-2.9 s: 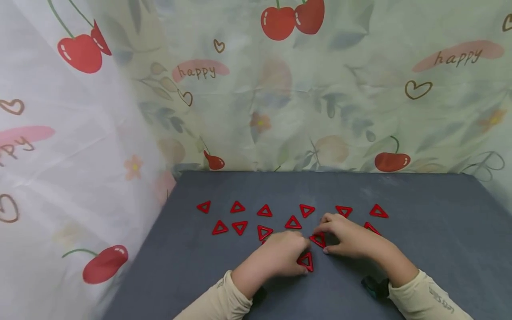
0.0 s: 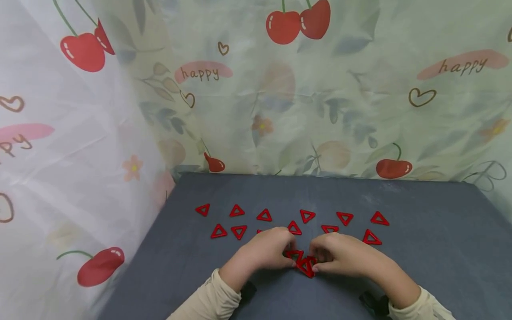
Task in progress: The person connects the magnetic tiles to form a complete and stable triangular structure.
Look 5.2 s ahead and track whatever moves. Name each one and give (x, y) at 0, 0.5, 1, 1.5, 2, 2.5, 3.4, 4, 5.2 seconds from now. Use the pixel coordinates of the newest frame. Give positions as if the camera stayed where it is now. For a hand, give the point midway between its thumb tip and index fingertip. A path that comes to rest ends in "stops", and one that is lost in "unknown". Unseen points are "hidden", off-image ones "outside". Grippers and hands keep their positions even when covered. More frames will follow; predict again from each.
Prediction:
red and yellow triangular magnetic tile: (294, 256) (296, 258) (300, 260) (303, 261) (303, 260) (308, 257) (306, 257) (305, 258) hidden
red and yellow triangular magnetic tile: (265, 255) (265, 255) (265, 255) (265, 255) (265, 255) (268, 254) (278, 249) (290, 256) (300, 261)
left hand: (291, 257) (295, 252) (298, 255) (301, 257) (269, 238) (265, 249) (278, 246) (290, 250) (299, 256)

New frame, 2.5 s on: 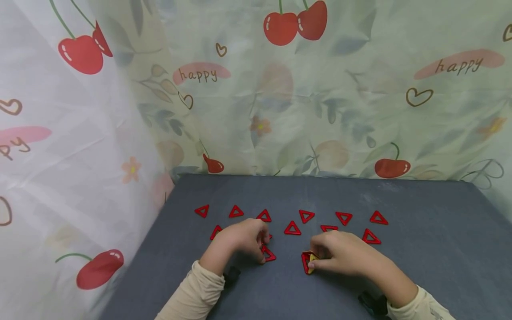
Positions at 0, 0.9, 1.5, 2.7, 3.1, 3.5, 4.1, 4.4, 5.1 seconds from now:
red and yellow triangular magnetic tile: (268, 254) (278, 250) (289, 256) (300, 262) stops
left hand: (265, 250) (277, 246) (289, 251) (298, 257) (299, 258) (299, 257) (297, 253) (297, 247) (294, 231)
right hand: (311, 259) (309, 258) (308, 259) (307, 260) (306, 261) (306, 262) (313, 243) (322, 227) (328, 232)

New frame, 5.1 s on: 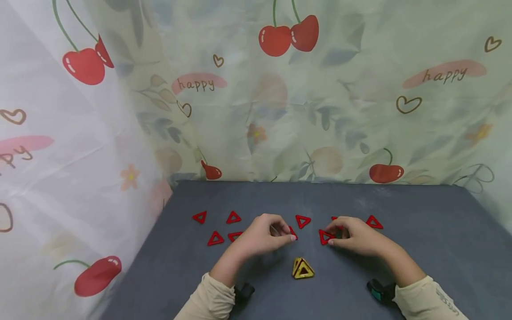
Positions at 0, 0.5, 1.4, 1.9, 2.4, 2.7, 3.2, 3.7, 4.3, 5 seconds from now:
red and yellow triangular magnetic tile: (326, 236) (326, 243) (326, 240) (320, 245) (317, 246) (317, 247) (317, 247) (316, 246) stops
red triangular magnetic tile: (290, 234) (291, 233) (297, 242) (303, 246) stops
left hand: (290, 235) (291, 229) (297, 237) (300, 244) (302, 245) (303, 246) (274, 227) (299, 246) (292, 237) (256, 233)
right hand: (324, 236) (324, 240) (326, 242) (320, 246) (318, 246) (318, 248) (320, 248) (319, 246) (314, 241) (314, 240)

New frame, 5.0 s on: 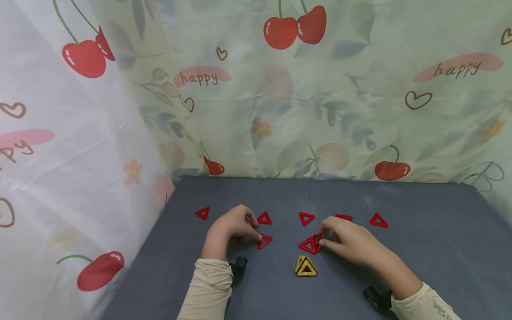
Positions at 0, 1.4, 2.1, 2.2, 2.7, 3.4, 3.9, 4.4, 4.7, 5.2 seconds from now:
red and yellow triangular magnetic tile: (264, 241) (288, 231) (305, 239) (306, 239) (309, 242) (310, 244) (309, 245) (309, 244) stops
left hand: (259, 231) (286, 227) (300, 234) (301, 235) (307, 238) (309, 241) (285, 219) (270, 215) (268, 216) (270, 220)

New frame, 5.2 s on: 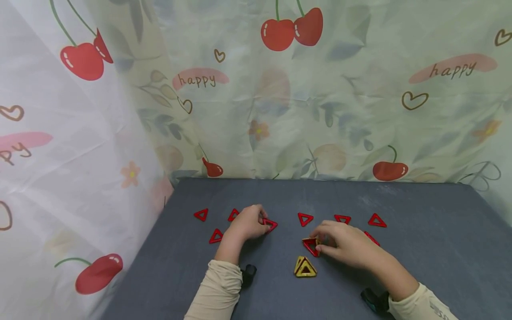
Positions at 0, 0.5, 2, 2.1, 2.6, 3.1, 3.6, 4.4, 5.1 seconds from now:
red and yellow triangular magnetic tile: (270, 225) (291, 236) (312, 244) stops
left hand: (268, 221) (288, 231) (306, 238) (305, 237) (302, 235) (300, 234) (307, 235) (354, 252) (369, 235)
right hand: (312, 242) (315, 239) (317, 238) (318, 236) (330, 225) (349, 217) (367, 214) (374, 219) (377, 221)

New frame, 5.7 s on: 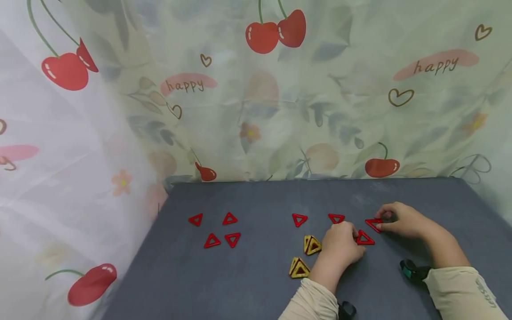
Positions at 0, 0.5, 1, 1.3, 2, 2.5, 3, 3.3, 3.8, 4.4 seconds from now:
red triangular magnetic tile: (374, 225) (369, 234) (370, 237) (373, 237) (373, 237) (370, 234) stops
red triangular magnetic tile: (336, 219) (336, 219) (336, 219) (336, 219) (336, 219) (339, 220) (342, 222) (346, 226) (351, 233) (356, 235)
left hand: (359, 240) (357, 240) (355, 240) (355, 241) (355, 241) (349, 223) (343, 220) (345, 228) (348, 232) (353, 233)
right hand: (372, 221) (368, 230) (363, 230) (369, 229) (365, 228) (363, 226) stops

